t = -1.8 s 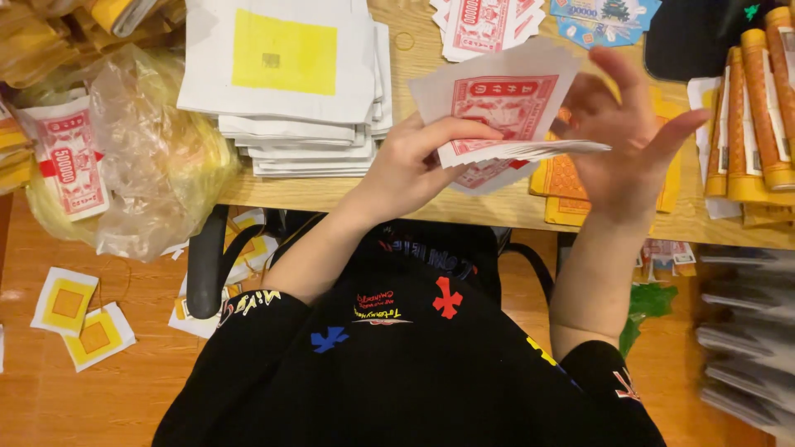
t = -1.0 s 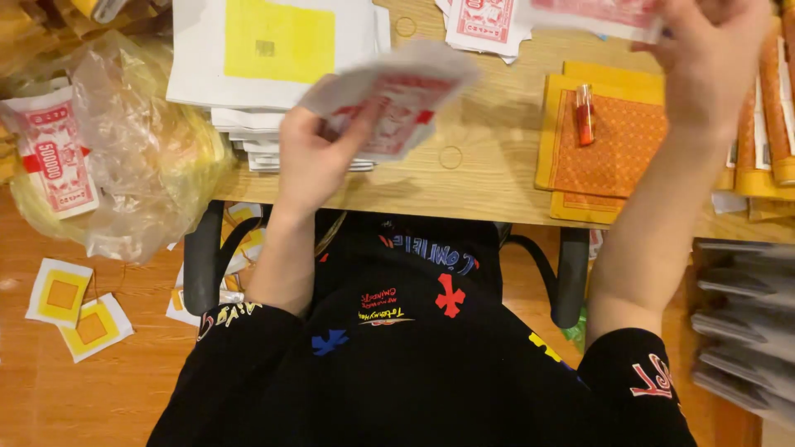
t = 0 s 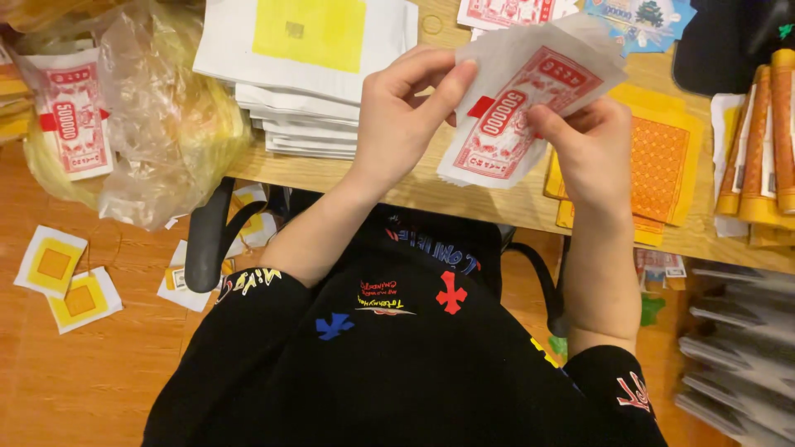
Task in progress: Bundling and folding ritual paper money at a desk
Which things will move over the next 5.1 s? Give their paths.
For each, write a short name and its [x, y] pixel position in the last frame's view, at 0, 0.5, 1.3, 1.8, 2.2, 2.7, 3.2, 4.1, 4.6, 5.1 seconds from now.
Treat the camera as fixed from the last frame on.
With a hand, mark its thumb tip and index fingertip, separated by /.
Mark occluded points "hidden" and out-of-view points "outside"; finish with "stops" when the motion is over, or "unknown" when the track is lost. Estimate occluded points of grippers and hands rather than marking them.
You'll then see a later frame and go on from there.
stack of red-printed ritual notes: [524, 109] [526, 115] [518, 127] [544, 117] [545, 182] [501, 170] [419, 99] [482, 120] [480, 121] [481, 127]
small batch of red-printed ritual notes: hidden hidden hidden [521, 83] [542, 126] [538, 133] [539, 14] [519, 23] stops
left hand: [471, 72]/[478, 69] [471, 67]/[478, 89] [476, 76]/[477, 74] [493, 137]/[514, 113] [503, 175]/[522, 160] [465, 157]/[479, 150] [403, 95]/[399, 99] [443, 92]/[452, 87] [446, 95]/[451, 94] [458, 110]/[463, 91]
right hand: [531, 109]/[530, 99] [532, 115]/[530, 107] [522, 121]/[523, 114] [519, 126]/[527, 107] [532, 142]/[553, 49] [578, 123]/[572, 115] [560, 13]/[562, 16] [495, 105]/[480, 93] [494, 109]/[476, 96] [492, 111]/[472, 101]

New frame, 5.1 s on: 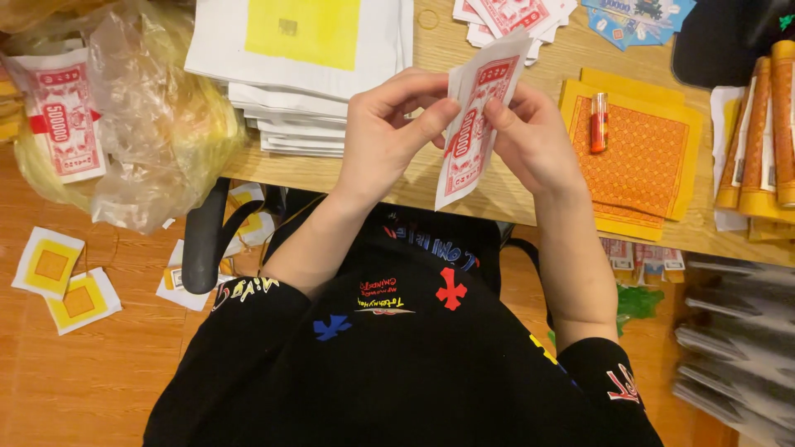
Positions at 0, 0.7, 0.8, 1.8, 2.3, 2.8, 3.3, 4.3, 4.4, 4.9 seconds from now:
left hand: [455, 104]/[460, 85] [441, 88]/[435, 60] [441, 91]/[452, 81] [455, 102]/[454, 80] [454, 103]/[451, 82] [451, 96]/[456, 84] [442, 92]/[442, 94] [460, 105]/[445, 47] [451, 98]/[452, 59] [439, 83]/[437, 58]
right hand: [490, 105]/[469, 95] [486, 106]/[469, 93] [487, 105]/[470, 91] [487, 108]/[470, 93] [486, 109]/[467, 92] [489, 102]/[469, 88] [499, 99]/[507, 84] [507, 94]/[509, 83] stops

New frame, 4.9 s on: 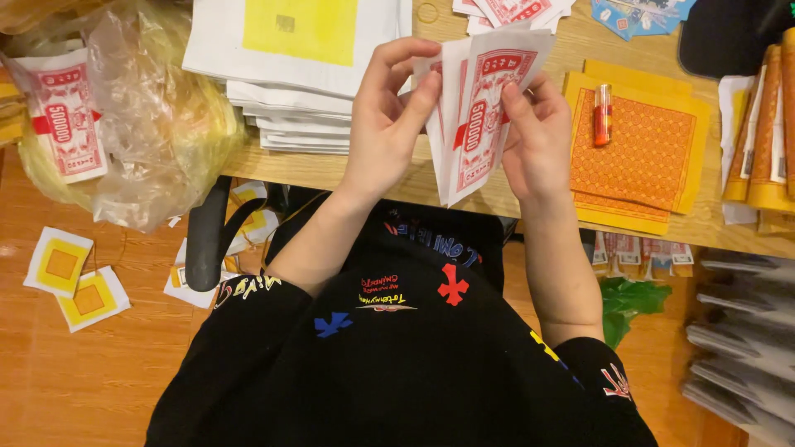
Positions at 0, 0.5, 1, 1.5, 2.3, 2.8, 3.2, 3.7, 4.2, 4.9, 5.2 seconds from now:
stack of red-printed ritual notes: [487, 114] [487, 116] [483, 121] [474, 117] [476, 123] [474, 124] [470, 122] [477, 137] [477, 134] [483, 115] [465, 115]
left hand: [437, 79]/[435, 55] [451, 95]/[464, 71] [450, 97]/[457, 75] [445, 90]/[431, 108] [449, 104]/[437, 104] [445, 90]/[424, 74] [450, 102]/[414, 50] [462, 120]/[442, 70] [464, 114]/[455, 86] [452, 101]/[450, 72] [454, 102]/[458, 88]
right hand: [508, 90]/[510, 78] [506, 93]/[510, 84] [504, 94]/[505, 85] [501, 93]/[501, 87] [495, 100]/[493, 95] [498, 98]/[494, 89] [495, 97]/[490, 76] [499, 87]/[487, 73] [487, 90]/[480, 85] [513, 77]/[522, 79] [486, 79]/[502, 64]

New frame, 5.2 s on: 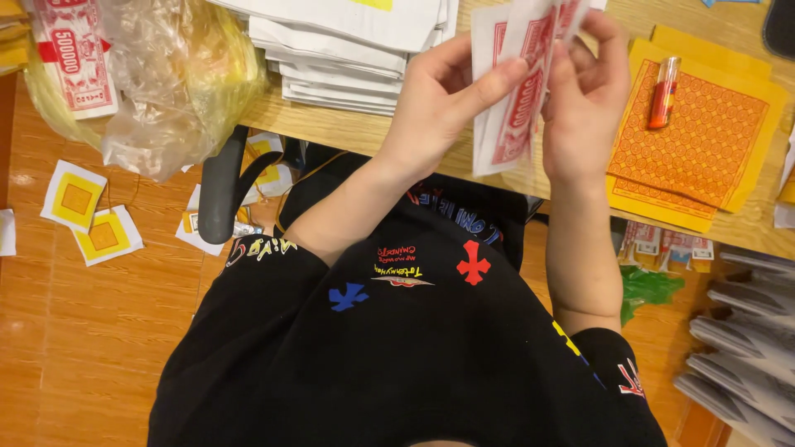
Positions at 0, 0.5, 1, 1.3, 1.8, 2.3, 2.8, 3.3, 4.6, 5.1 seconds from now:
stack of red-printed ritual notes: [522, 84] [524, 91] [515, 70] [516, 73] [516, 82] [520, 82] [523, 76] [514, 65] [540, 111] [540, 111]
small batch of red-printed ritual notes: hidden hidden hidden hidden hidden hidden hidden hidden [544, 85] [536, 38]
left hand: [517, 68]/[522, 51] [519, 62]/[531, 45] [531, 76]/[515, 32] [525, 72]/[518, 31] [520, 65]/[527, 49] [520, 61]/[527, 43] [527, 73]/[524, 50] [521, 73]/[515, 51] [513, 87]/[530, 54] [495, 58]/[493, 20]
right hand: [551, 42]/[575, 25] [534, 80]/[538, 46] [514, 96]/[523, 51] [515, 97]/[537, 47] [540, 95]/[542, 43] [547, 91]/[543, 45] [543, 92]/[538, 48] [533, 90]/[543, 40] [551, 115]/[585, 50] [580, 52]/[590, 37]

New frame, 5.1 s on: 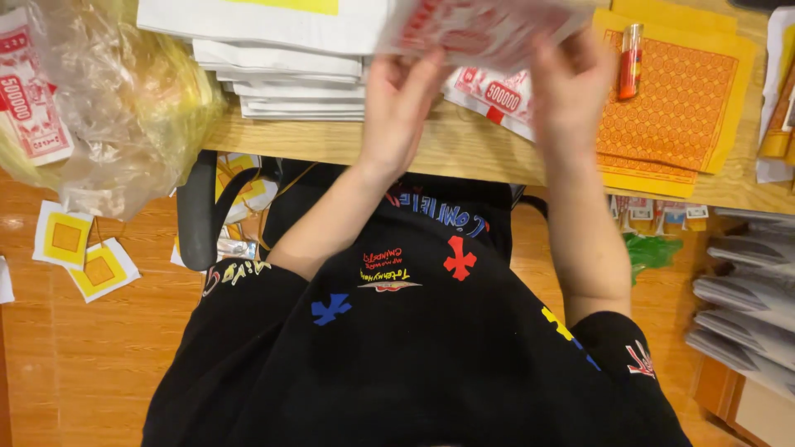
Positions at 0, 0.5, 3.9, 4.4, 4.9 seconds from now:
stack of red-printed ritual notes: [497, 94] [518, 81] hidden hidden hidden
orange patterned joss paper sheet: [665, 94] [665, 94] [621, 69] [679, 45] [677, 52]
white joss paper with yellow square: [267, 10] [267, 10] hidden [533, 63] [541, 65]
left hand: [442, 53]/[435, 14] [487, 136]/[497, 120] [401, 7]/[396, 13] [571, 87]/outside [575, 94]/outside
right hand: [530, 36]/[537, 19] [536, 25]/[550, 1] [690, 53]/[759, 16] [581, 93]/[633, 22] [576, 113]/[631, 31]

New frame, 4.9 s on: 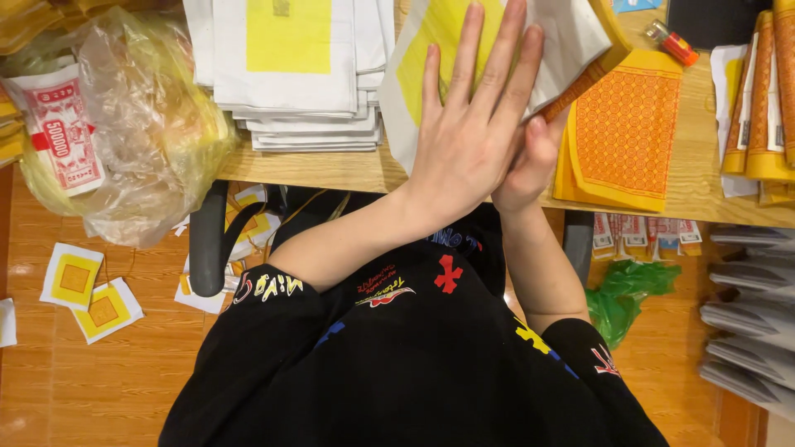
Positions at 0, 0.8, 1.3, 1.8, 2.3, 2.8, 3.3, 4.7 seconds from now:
orange patterned joss paper sheet: [596, 68] [515, 55] [513, 63] [496, 172] [489, 143] [452, 104] [340, 71] [299, 43]
white joss paper with yellow square: [472, 68] [453, 123] [498, 127] hidden hidden hidden hidden hidden
left hand: [534, 110]/[538, 33] [458, 88]/[472, 58] [397, 141]/[404, 99] [406, 155]/[426, 172] [474, 135]/[489, 105] [453, 119]/[451, 105] [343, 75]/[348, 63] [306, 44]/[307, 25]
right hand: [535, 125]/[571, 58] [636, 150]/[555, 71] [574, 119]/[600, 73] [583, 160]/[550, 172] [607, 39]/outside [452, 68]/[444, 50] outside unknown

